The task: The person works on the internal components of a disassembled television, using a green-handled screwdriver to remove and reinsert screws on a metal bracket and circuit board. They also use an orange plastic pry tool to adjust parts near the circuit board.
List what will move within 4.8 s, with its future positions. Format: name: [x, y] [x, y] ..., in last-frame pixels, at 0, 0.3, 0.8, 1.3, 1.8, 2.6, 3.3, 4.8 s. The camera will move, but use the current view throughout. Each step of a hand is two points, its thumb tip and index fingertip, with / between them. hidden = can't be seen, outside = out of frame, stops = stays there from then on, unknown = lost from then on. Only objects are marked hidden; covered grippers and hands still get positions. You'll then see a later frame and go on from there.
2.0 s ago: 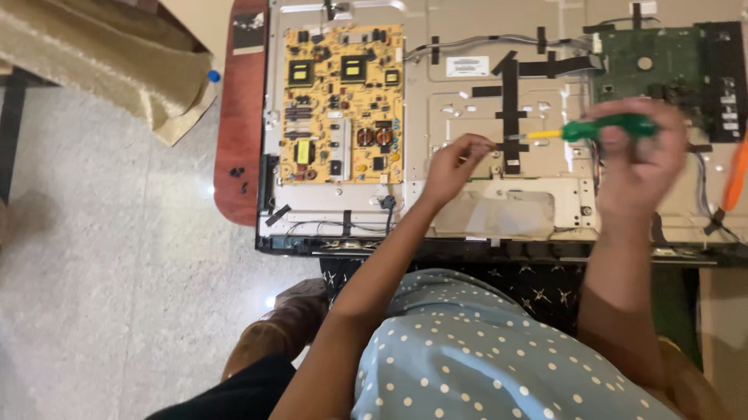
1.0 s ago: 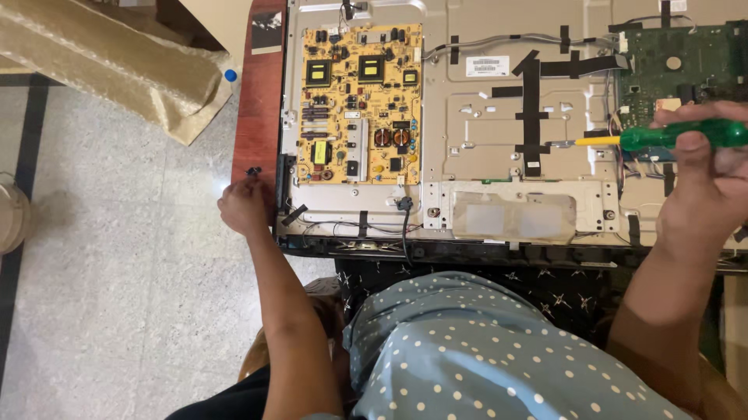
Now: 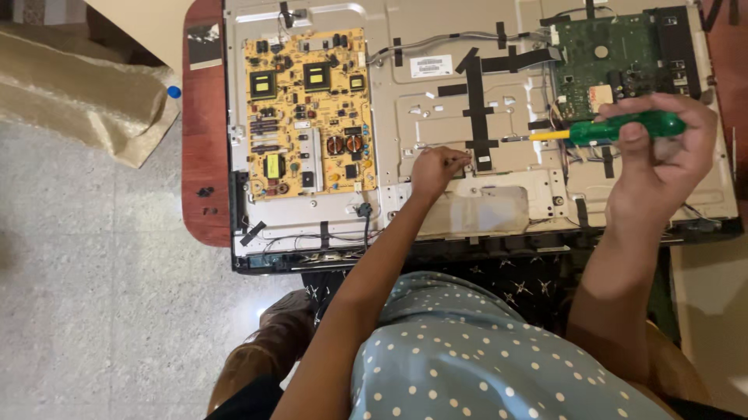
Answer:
green-handled screwdriver: [594, 132] [590, 131] [537, 137] [514, 141] [509, 143] [503, 147] stops
right hand: [627, 123]/[652, 108] [622, 125]/[646, 108] [541, 124]/[559, 103] [513, 136]/[525, 120] [506, 137]/[516, 121] [499, 138]/[498, 122] [496, 144]/[500, 130] [493, 146]/[504, 116]

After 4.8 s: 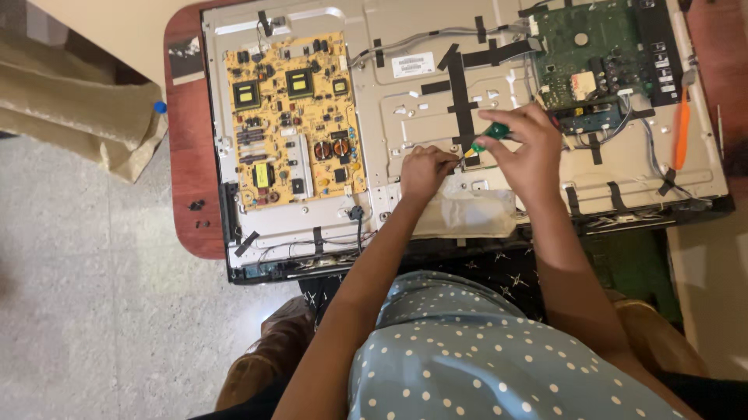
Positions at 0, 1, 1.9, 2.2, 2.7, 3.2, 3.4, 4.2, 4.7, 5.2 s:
left hand: [455, 164]/[455, 159] [452, 166]/[456, 160] [462, 155]/[466, 133] [484, 150]/[477, 127] [478, 153]/[476, 135] [477, 156]/[480, 132] [475, 157]/[479, 131] [477, 164]/[481, 139] stops
right hand: [475, 142]/[483, 112] [493, 130]/[483, 114] [477, 131]/[490, 124] [473, 125]/[494, 119] [469, 142]/[489, 115] [470, 146]/[466, 114] [464, 152]/[473, 116] [471, 149]/[487, 123] [481, 156]/[476, 135] [478, 150]/[489, 129]

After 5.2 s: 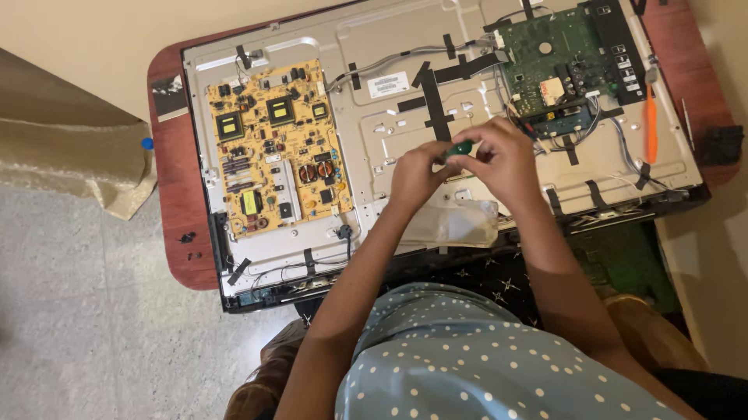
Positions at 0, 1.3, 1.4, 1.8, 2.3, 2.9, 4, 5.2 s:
green-handled screwdriver: [457, 150] [451, 155] [451, 155] [458, 154] [494, 143] [497, 143] [481, 177] [482, 174]
silvery cover sheet with black tape: [451, 223] [451, 223] [451, 223] [451, 223] [450, 221] [403, 176] [437, 207] [453, 202]
left hand: [459, 170]/[455, 149] [459, 166]/[453, 158] [457, 166]/[453, 161] [457, 168]/[460, 156] [426, 216]/[420, 171] [361, 198]/[356, 186] [413, 235]/[420, 229] [447, 209]/[439, 177]
right hand: [453, 160]/[460, 139] [455, 156]/[447, 139] [457, 157]/[451, 141] [455, 155]/[456, 136] [490, 122]/[488, 122] [477, 153]/[482, 143] [470, 196]/[482, 187] [472, 199]/[484, 186]

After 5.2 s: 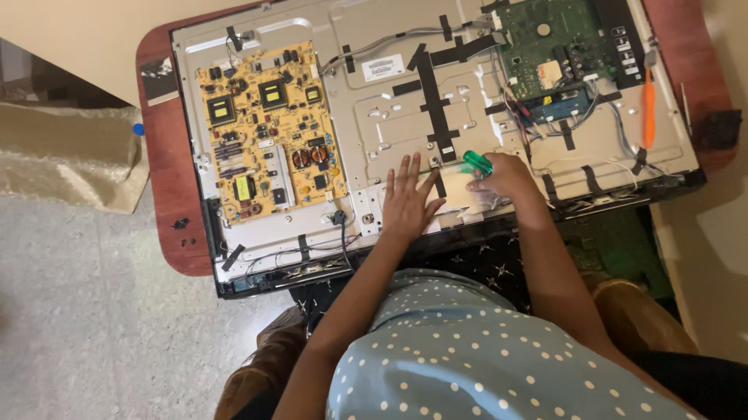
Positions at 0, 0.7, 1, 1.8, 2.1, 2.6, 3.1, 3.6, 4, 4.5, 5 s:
green-handled screwdriver: [479, 165] [479, 170] [479, 170] [480, 170] [430, 174] [347, 197] [386, 204] [394, 202] [399, 204] [396, 202] [419, 205]
silvery cover sheet with black tape: [450, 194] [450, 196] [451, 199] [457, 212] [440, 223] [443, 215] [440, 213] [438, 212] [435, 205] [435, 204] [466, 197]
left hand: [444, 201]/[436, 168] [447, 209]/[435, 168] [450, 215]/[436, 168] [428, 194]/[414, 161] [417, 192]/[436, 181] [357, 192]/[356, 188] [403, 211]/[401, 206] [398, 218]/[394, 206] [400, 215]/[397, 201] [406, 219]/[393, 203] [426, 206]/[425, 190]
right hand: [470, 190]/[482, 177] [470, 193]/[482, 180] [472, 191]/[481, 181] [477, 196]/[479, 173] [436, 173]/[419, 157] [451, 206]/[443, 187] [443, 202]/[437, 179] [439, 194]/[438, 180] [436, 176]/[438, 172] [434, 172]/[439, 167] [426, 181]/[411, 164]

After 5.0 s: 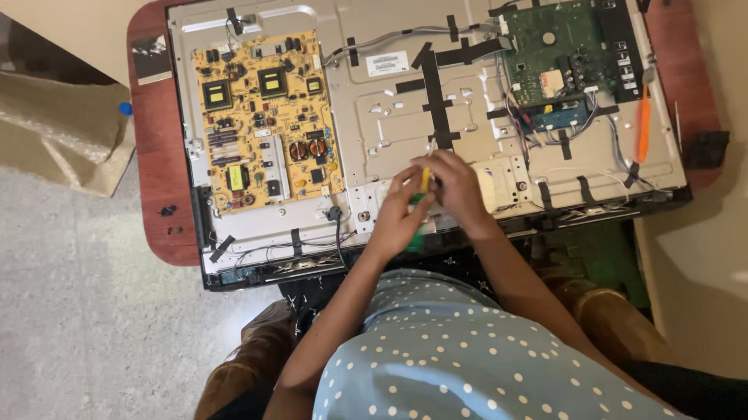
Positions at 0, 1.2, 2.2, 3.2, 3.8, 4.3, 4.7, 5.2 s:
green-handled screwdriver: [420, 201] [498, 157] [665, 114] [655, 119] [517, 91] [337, 170] [264, 164] [277, 167]
orange plastic brush tool: [644, 118] [644, 118] [644, 118] [668, 101] [530, 93] [387, 170] [409, 136] [392, 127]
silvery cover sheet with black tape: [467, 196] [453, 198] [439, 198] stops
left hand: [426, 202]/[426, 185] [441, 212]/[444, 181] [443, 217]/[445, 182] [440, 214]/[443, 181] [454, 215]/[442, 168] [337, 175]/[372, 175] [281, 171]/[289, 177] [293, 177]/[295, 176]
right hand: [428, 177]/[415, 158] [456, 165]/[455, 166] [665, 128]/[675, 121] [650, 128]/[671, 115] [514, 133]/[527, 92] [400, 197]/[386, 202] [436, 145]/[424, 133] [420, 136]/[399, 122]

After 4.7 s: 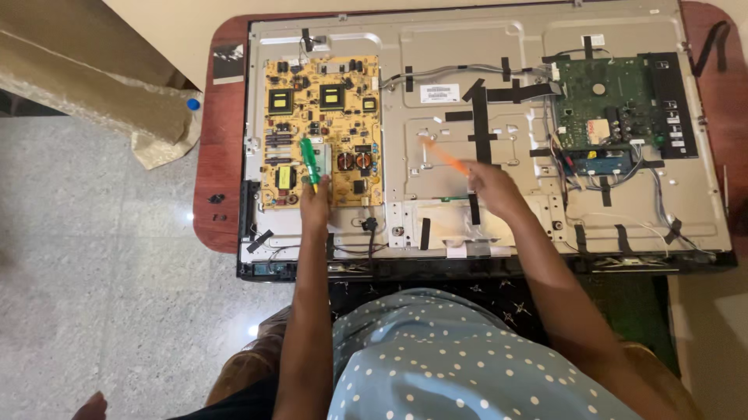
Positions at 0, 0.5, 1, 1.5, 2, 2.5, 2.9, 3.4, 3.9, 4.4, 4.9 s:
green-handled screwdriver: [311, 169] [321, 174] stops
orange plastic brush tool: [450, 160] [434, 151] [486, 135] [518, 130] [469, 148] [419, 128] [441, 137] [432, 148] [444, 150] [447, 175] [451, 156]
left hand: [324, 178]/[330, 185] [333, 186]/[335, 185] stops
right hand: [472, 175]/[461, 163] [457, 166]/[439, 151] [504, 155]/[497, 141] [530, 152]/[524, 133] [477, 157]/[468, 146] [443, 151]/[429, 131] [460, 155]/[451, 152] [457, 157]/[441, 145] [467, 165]/[454, 151] [469, 195]/[459, 182] [481, 176]/[470, 159]

